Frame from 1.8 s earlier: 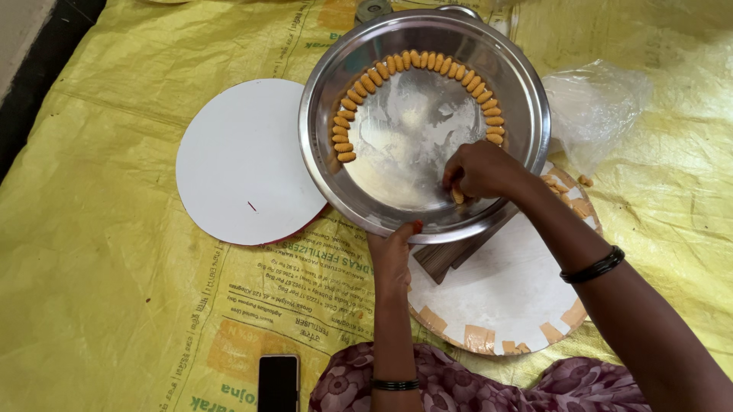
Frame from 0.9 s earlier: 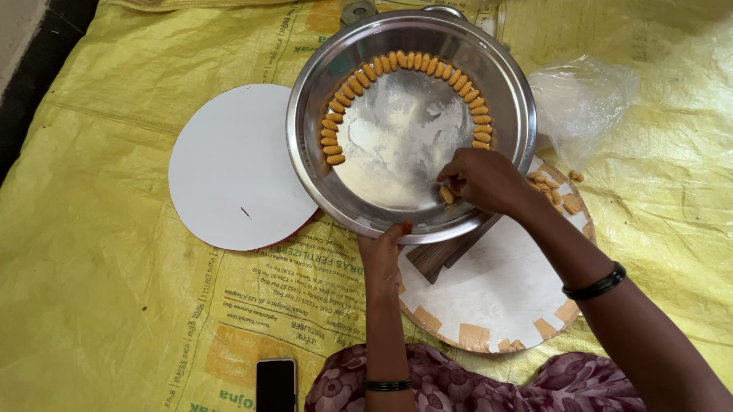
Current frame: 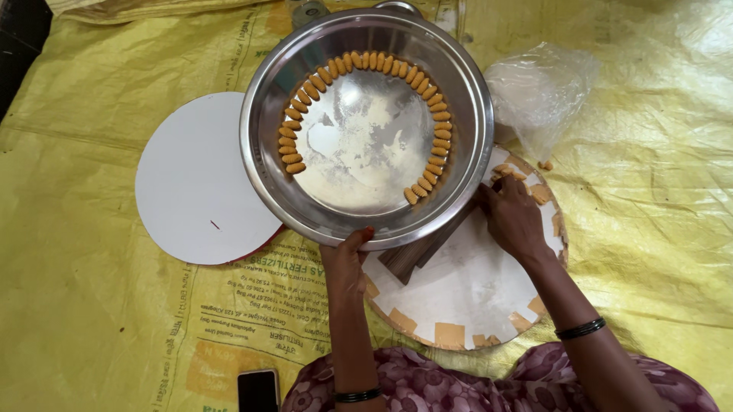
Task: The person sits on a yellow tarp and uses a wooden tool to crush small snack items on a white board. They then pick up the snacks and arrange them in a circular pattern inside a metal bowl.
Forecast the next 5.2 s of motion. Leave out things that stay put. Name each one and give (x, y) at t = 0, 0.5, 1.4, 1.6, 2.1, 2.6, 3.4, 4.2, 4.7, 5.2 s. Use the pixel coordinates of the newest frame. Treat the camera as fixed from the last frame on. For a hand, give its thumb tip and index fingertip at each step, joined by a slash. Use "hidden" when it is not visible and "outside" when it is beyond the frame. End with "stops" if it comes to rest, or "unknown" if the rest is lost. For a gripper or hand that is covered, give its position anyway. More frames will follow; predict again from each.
steel bowl: (366, 129) (369, 128) (367, 126) (366, 125) (368, 122) (367, 124) (367, 127) (370, 128) (352, 123) (361, 127)
orange oblong snack: hidden hidden (517, 189) (472, 205) (390, 198) (392, 196) stops
left hand: (371, 230)/(352, 213) (372, 229)/(345, 213) (370, 229)/(347, 214) (370, 226)/(351, 211) (370, 225)/(352, 209) (369, 226)/(349, 209) (370, 228)/(347, 210) (372, 229)/(347, 211) (360, 227)/(335, 210) (362, 227)/(339, 212)
right hand: (484, 203)/(481, 186) (483, 205)/(480, 197) (524, 198)/(516, 185) (486, 205)/(478, 196) (394, 199)/(394, 193) (397, 200)/(392, 197) (394, 192)/(394, 190) (408, 185)/(404, 174) (524, 188)/(522, 178) (510, 185)/(503, 170)

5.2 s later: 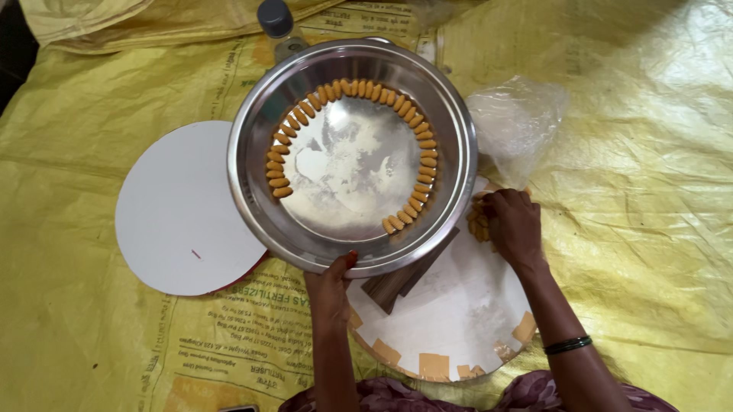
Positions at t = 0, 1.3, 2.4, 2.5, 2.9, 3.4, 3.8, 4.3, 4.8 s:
orange oblong snack: hidden hidden hidden hidden hidden hidden (485, 196) (375, 223) (372, 227)
left hand: (352, 255)/(329, 239) (357, 254)/(336, 237) (356, 254)/(335, 237) (357, 254)/(335, 237) (357, 254)/(336, 236) (356, 254)/(334, 236) (355, 251)/(338, 237) (360, 248)/(345, 234) (357, 249)/(343, 234)
right hand: (494, 213)/(487, 199) (386, 222)/(375, 226) (393, 225)/(384, 218) (391, 227)/(382, 221) (416, 192)/(409, 181) (479, 197)/(479, 189) (485, 184)/(489, 182) (380, 218)/(372, 212) (385, 219)/(370, 223)

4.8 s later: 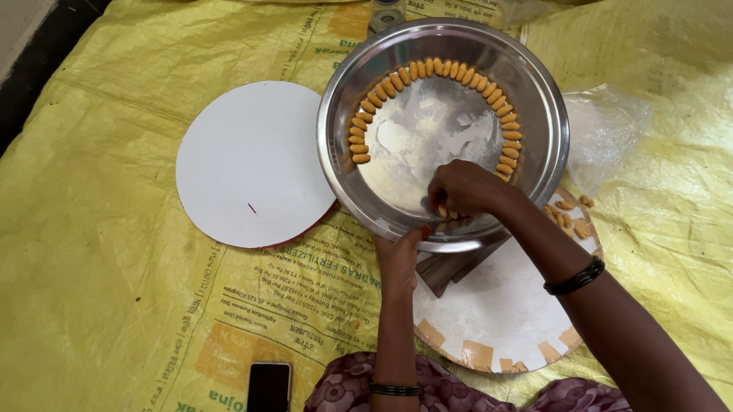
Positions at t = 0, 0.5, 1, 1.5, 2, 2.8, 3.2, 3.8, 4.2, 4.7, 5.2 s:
orange oblong snack: hidden hidden hidden hidden (592, 190) (435, 209) stops
orange oblong snack: hidden hidden hidden hidden hidden hidden hidden hidden hidden (484, 186) (420, 206)
right hand: (456, 205)/(437, 207) (451, 202)/(435, 202) (563, 201)/(558, 188) (546, 221)/(545, 212) (602, 192)/(593, 178) (440, 200)/(431, 206) (439, 208)/(432, 205) (571, 182)/(568, 174) (570, 211)/(569, 201) (495, 190)/(488, 182) (429, 202)/(415, 201)

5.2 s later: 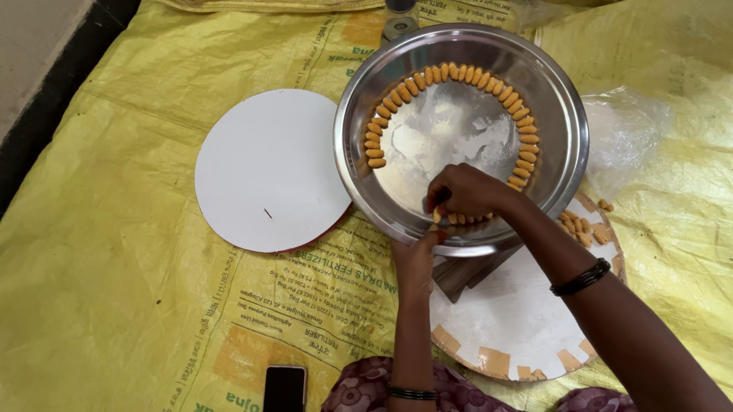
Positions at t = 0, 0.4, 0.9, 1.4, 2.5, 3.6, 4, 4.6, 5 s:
orange oblong snack: hidden hidden hidden hidden hidden hidden hidden (598, 202) (453, 202)
left hand: (440, 235)/(424, 215) (440, 234)/(426, 217) (440, 232)/(427, 215) (439, 235)/(419, 215) (439, 235)/(423, 217) (434, 236)/(409, 215) (435, 236)/(410, 216) (435, 235)/(416, 218) (439, 233)/(418, 215)
right hand: (446, 209)/(431, 209) (448, 209)/(437, 206) (463, 215)/(457, 211) (446, 215)/(438, 212) (448, 223)/(440, 219) (585, 177)/(583, 163) (573, 227)/(576, 212) (597, 208)/(601, 196) (458, 202)/(451, 191)

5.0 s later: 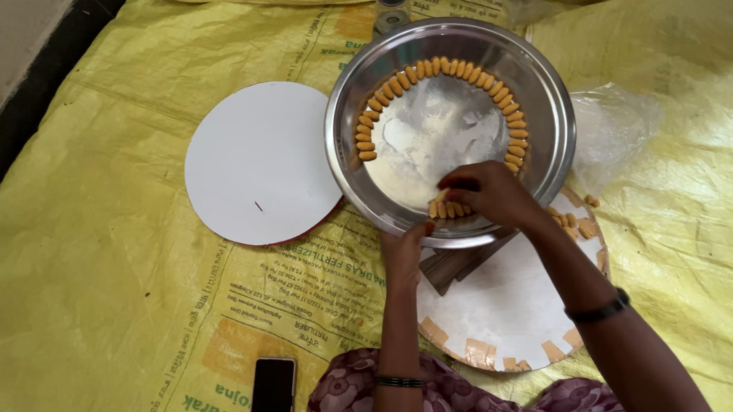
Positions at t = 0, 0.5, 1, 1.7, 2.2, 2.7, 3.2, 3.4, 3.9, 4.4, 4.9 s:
steel bowl: (450, 133) (445, 130) (446, 131) (446, 130) (434, 133) (446, 135) (451, 133) (450, 130) (447, 131) (453, 132) (435, 130)
orange oblong snack: (442, 195) (417, 204) stops
orange oblong snack: hidden hidden hidden hidden hidden (580, 197) (420, 191) (409, 199) stops
left hand: (429, 226)/(409, 208) (426, 224)/(409, 206) (425, 226)/(403, 205) (425, 225)/(402, 209) (419, 228)/(397, 210) (427, 229)/(404, 212) (430, 225)/(413, 206) (428, 224)/(413, 207) (428, 224)/(414, 206) (433, 224)/(409, 207) (420, 225)/(393, 203)
right hand: (447, 194)/(441, 184) (423, 204)/(415, 199) (426, 202)/(416, 199) (486, 166)/(479, 156) (556, 217)/(556, 207) (582, 199)/(585, 193) (422, 194)/(419, 183) (411, 200)/(407, 195) (413, 204)/(407, 197) (459, 183)/(454, 171) (576, 221)/(575, 210)

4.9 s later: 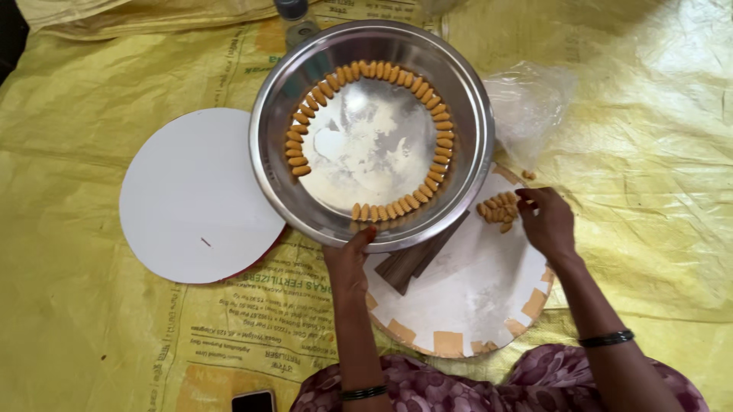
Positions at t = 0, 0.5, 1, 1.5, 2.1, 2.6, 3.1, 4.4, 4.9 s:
orange oblong snack: hidden (517, 201) (490, 195) (344, 199) (347, 210) (349, 210) hidden (348, 209) hidden
orange oblong snack: hidden hidden hidden hidden hidden hidden hidden (377, 195) (335, 208)
right hand: (521, 201)/(519, 190) (513, 205)/(516, 194) (500, 196)/(488, 183) (346, 201)/(343, 190) (350, 207)/(345, 201) (352, 206)/(346, 202) (504, 157)/(499, 147) (384, 195)/(378, 187) (340, 209)/(334, 203)

